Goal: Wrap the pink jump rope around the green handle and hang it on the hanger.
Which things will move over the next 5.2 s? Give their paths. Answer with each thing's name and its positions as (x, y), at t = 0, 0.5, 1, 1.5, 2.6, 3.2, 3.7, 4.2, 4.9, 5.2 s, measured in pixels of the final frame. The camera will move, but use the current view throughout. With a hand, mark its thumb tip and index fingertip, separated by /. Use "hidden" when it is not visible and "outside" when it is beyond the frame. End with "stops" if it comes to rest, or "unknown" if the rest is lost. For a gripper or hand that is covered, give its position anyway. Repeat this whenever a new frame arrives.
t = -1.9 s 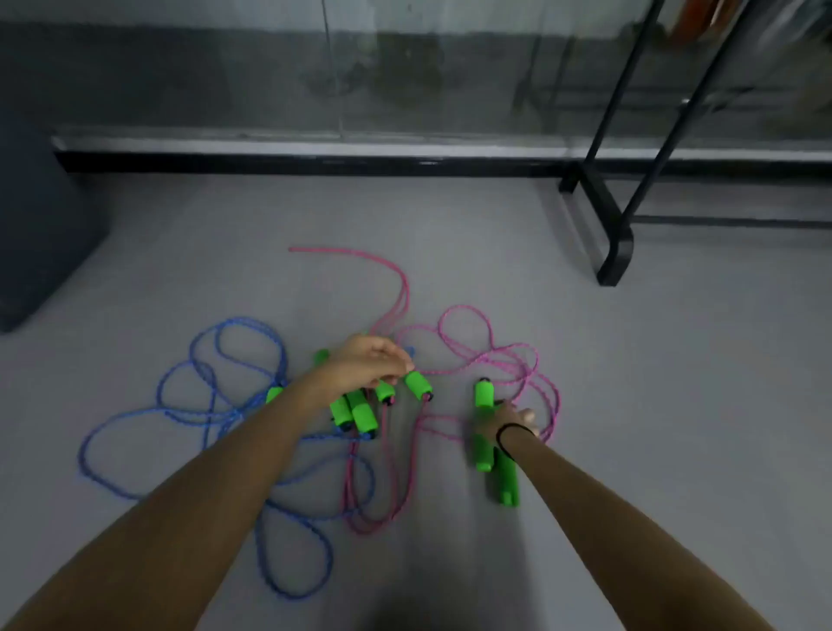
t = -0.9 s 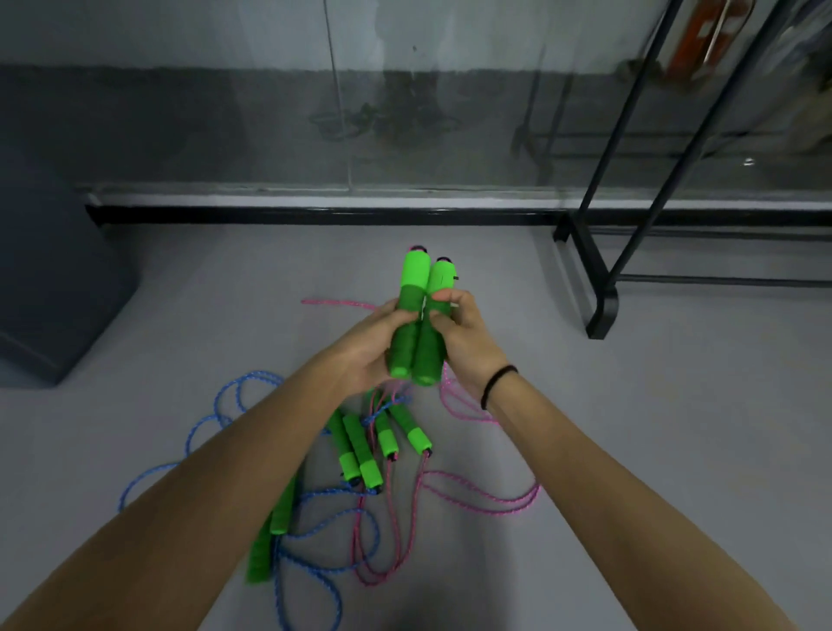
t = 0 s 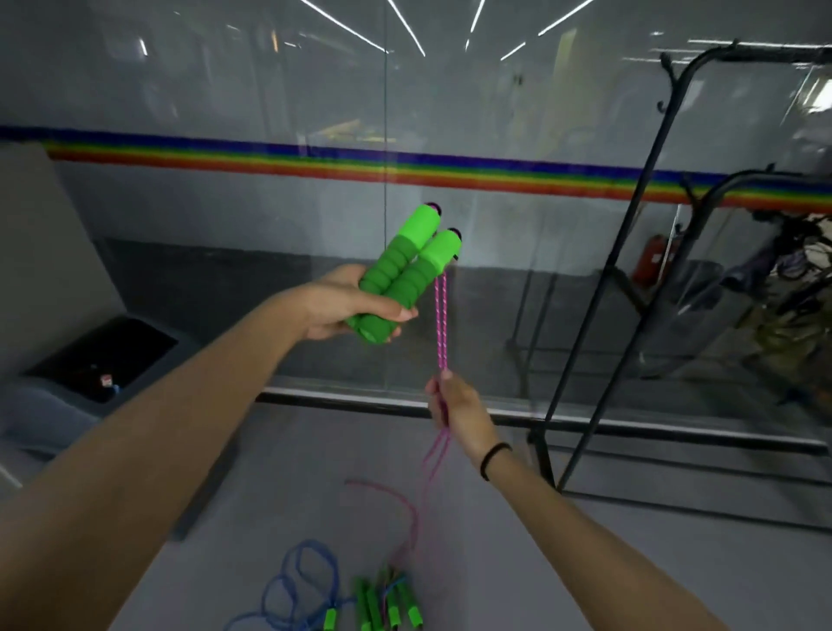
pink jump rope with green handles: (408, 273) (376, 332) (402, 251) (386, 310) (379, 327) (371, 250) (411, 360) (389, 255) (420, 326) (375, 215)
left hand: (408, 329)/(417, 304) (322, 338)/(354, 320) (375, 310)/(392, 280) (346, 320)/(371, 290) (330, 331)/(371, 302) (370, 301)/(349, 272) (355, 374)/(376, 342) (386, 302)/(388, 289) (377, 367)/(407, 325) (374, 252)/(382, 257)
right hand: (444, 368)/(427, 398) (385, 280)/(385, 290) (423, 290)/(409, 306) (406, 300)/(418, 299) (384, 306)/(407, 309) (400, 302)/(406, 328) (385, 305)/(398, 301) (405, 298)/(406, 332) (413, 253)/(415, 280) (417, 260)/(418, 287)

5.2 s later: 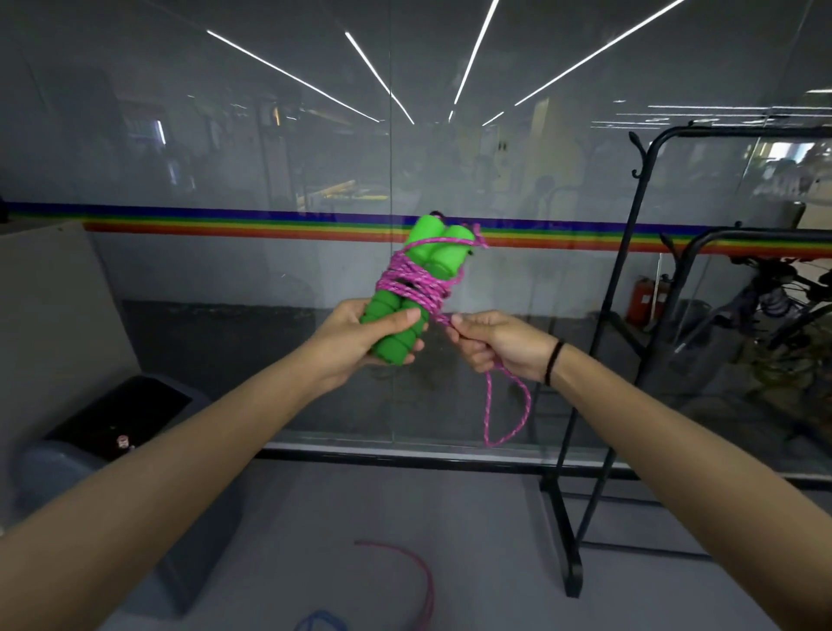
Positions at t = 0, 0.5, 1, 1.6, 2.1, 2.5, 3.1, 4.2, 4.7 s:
pink jump rope with green handles: (416, 286) (422, 358) (466, 351) (420, 333) (395, 316) (420, 305) (414, 299) (424, 309) (421, 313)
left hand: (420, 318)/(424, 322) (403, 394)/(386, 363) (426, 404)/(442, 374) (447, 361)/(433, 337) (410, 350)/(398, 316) (445, 338)/(434, 307) (446, 328)/(436, 305) (451, 344)/(427, 308) (441, 344)/(417, 305)
right hand: (450, 322)/(454, 345) (437, 376)/(449, 379) (473, 300)/(485, 334) (441, 336)/(440, 340) (453, 326)/(462, 352) (454, 289)/(456, 291) (435, 309)/(445, 291) (446, 315)/(448, 314) (433, 328)/(436, 314)

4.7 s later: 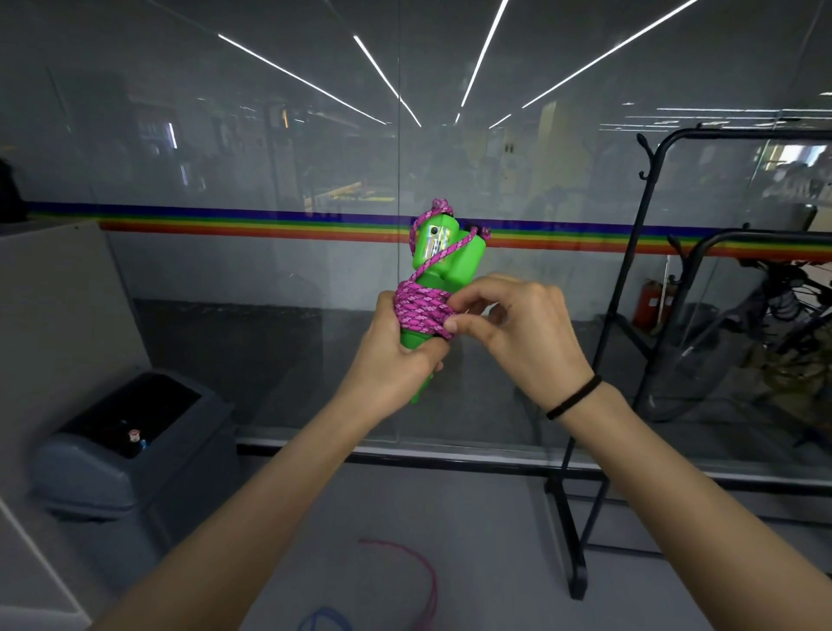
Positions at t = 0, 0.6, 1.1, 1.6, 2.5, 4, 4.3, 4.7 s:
pink jump rope with green handles: (430, 307) (437, 326) (438, 329) (433, 326) (435, 326) (428, 357) (409, 366) (415, 396)
left hand: (450, 338)/(426, 300) (458, 362)/(441, 329) (457, 368)/(446, 335) (458, 361)/(452, 337) (454, 361)/(462, 355) (458, 398)/(452, 380) (436, 406)/(427, 396) (462, 400)/(405, 349)
right hand: (442, 321)/(445, 308) (445, 344)/(456, 333) (453, 339)/(462, 334) (448, 350)/(446, 339) (460, 326)/(469, 324) (455, 330)/(461, 315) (482, 295)/(498, 284) (419, 335)/(427, 321)

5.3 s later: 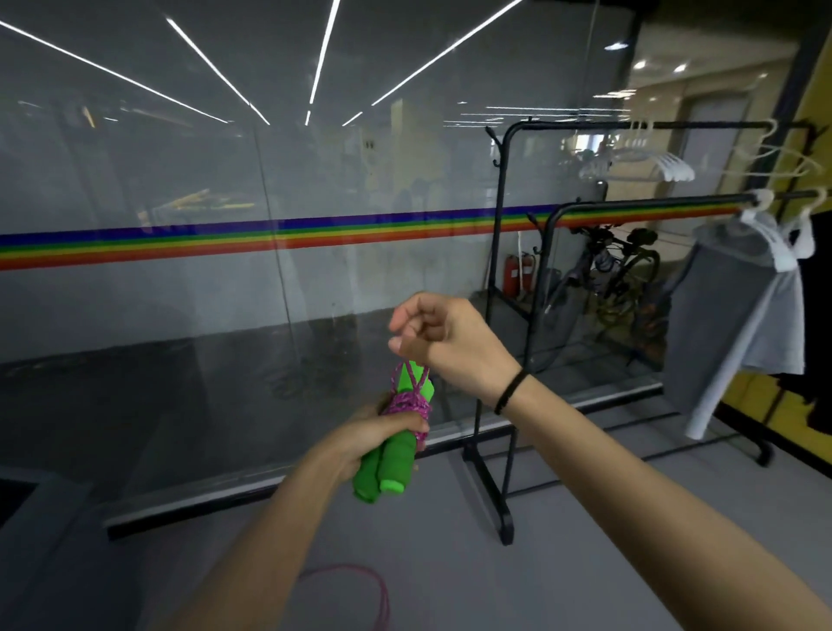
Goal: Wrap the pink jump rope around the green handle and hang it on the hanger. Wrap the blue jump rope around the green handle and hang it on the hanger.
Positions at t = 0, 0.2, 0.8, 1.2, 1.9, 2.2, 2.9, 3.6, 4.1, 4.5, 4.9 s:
pink jump rope with green handles: (402, 423) (449, 437) (492, 361) (504, 296) (523, 292) (526, 299) stops
blue jump rope with green handles: hidden hidden hidden hidden hidden hidden (407, 627) outside outside outside (332, 554)
left hand: (437, 432)/(428, 412) (463, 393)/(435, 378) (491, 306)/(494, 305) (516, 255)/(518, 255) (526, 261)/(528, 260) (507, 263)/(512, 262) (371, 541)/(377, 536) outside outside outside/(332, 629) (303, 580)/(311, 544)
right hand: (386, 340)/(390, 331) (417, 331)/(422, 327) (496, 294)/(500, 285) (527, 253)/(526, 249) (537, 244)/(540, 242) (516, 262)/(515, 264) (399, 529)/(399, 537) outside outside outside (321, 573)/(315, 555)

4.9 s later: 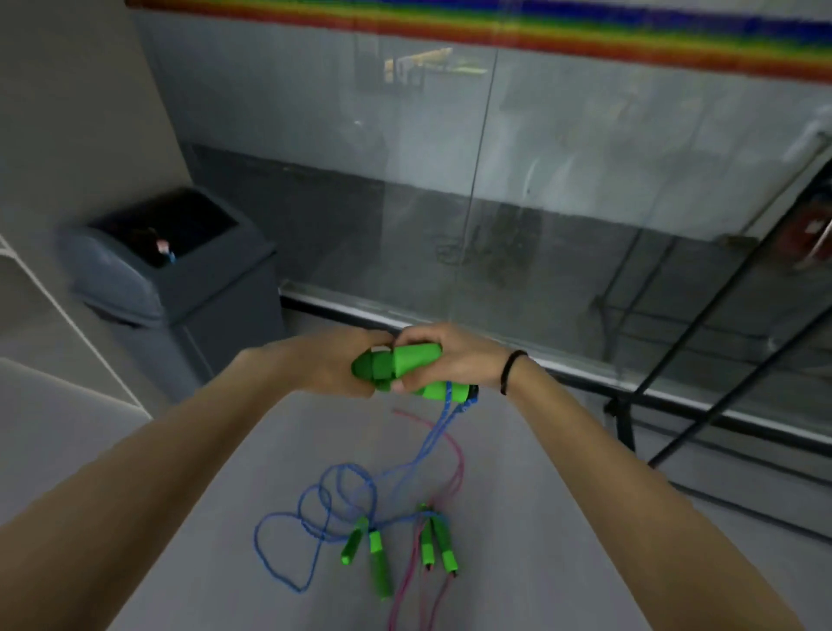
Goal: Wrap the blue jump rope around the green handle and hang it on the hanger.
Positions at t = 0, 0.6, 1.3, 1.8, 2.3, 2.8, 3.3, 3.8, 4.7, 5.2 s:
blue jump rope with green handles: (411, 371) hidden hidden outside outside outside outside outside outside outside
left hand: (373, 387)/(398, 358) (420, 155)/(432, 125) outside (362, 33)/(380, 37) outside (451, 98)/(455, 86) outside (429, 150)/(451, 134) (438, 129)/(448, 113) outside
right hand: (393, 390)/(394, 368) (580, 17)/(534, 35) outside outside/(465, 6) outside outside outside/(542, 11) (468, 6)/(508, 26) outside/(531, 17) (530, 15)/(526, 64)

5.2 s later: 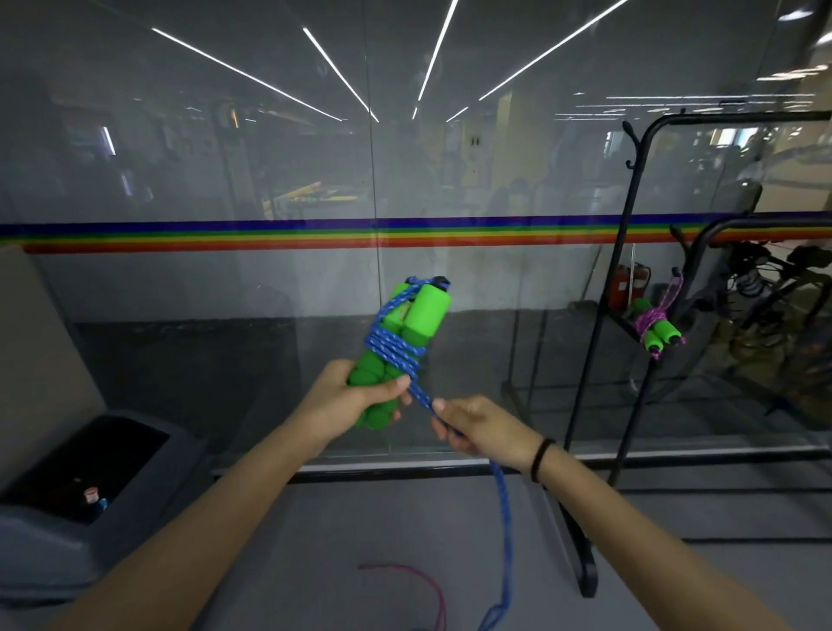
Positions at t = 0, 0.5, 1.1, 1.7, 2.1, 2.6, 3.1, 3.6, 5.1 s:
blue jump rope with green handles: (397, 349) (457, 500) (398, 371) (428, 390) (406, 377) (468, 454) (425, 397) (399, 353) (423, 371)
left hand: (410, 386)/(410, 391) (418, 503)/(418, 493) (394, 410)/(372, 408) (434, 439)/(423, 419) (404, 419)/(380, 420) (447, 500)/(443, 480) (472, 424)/(431, 386) (425, 387)/(430, 365) (457, 413)/(437, 366)
right hand: (434, 398)/(442, 437) (432, 439)/(439, 435) (437, 433)/(451, 439) (461, 372)/(459, 385) (433, 429)/(441, 419) (457, 395)/(457, 396) (453, 359)/(456, 369) (475, 332)/(472, 345) (462, 378)/(446, 368)

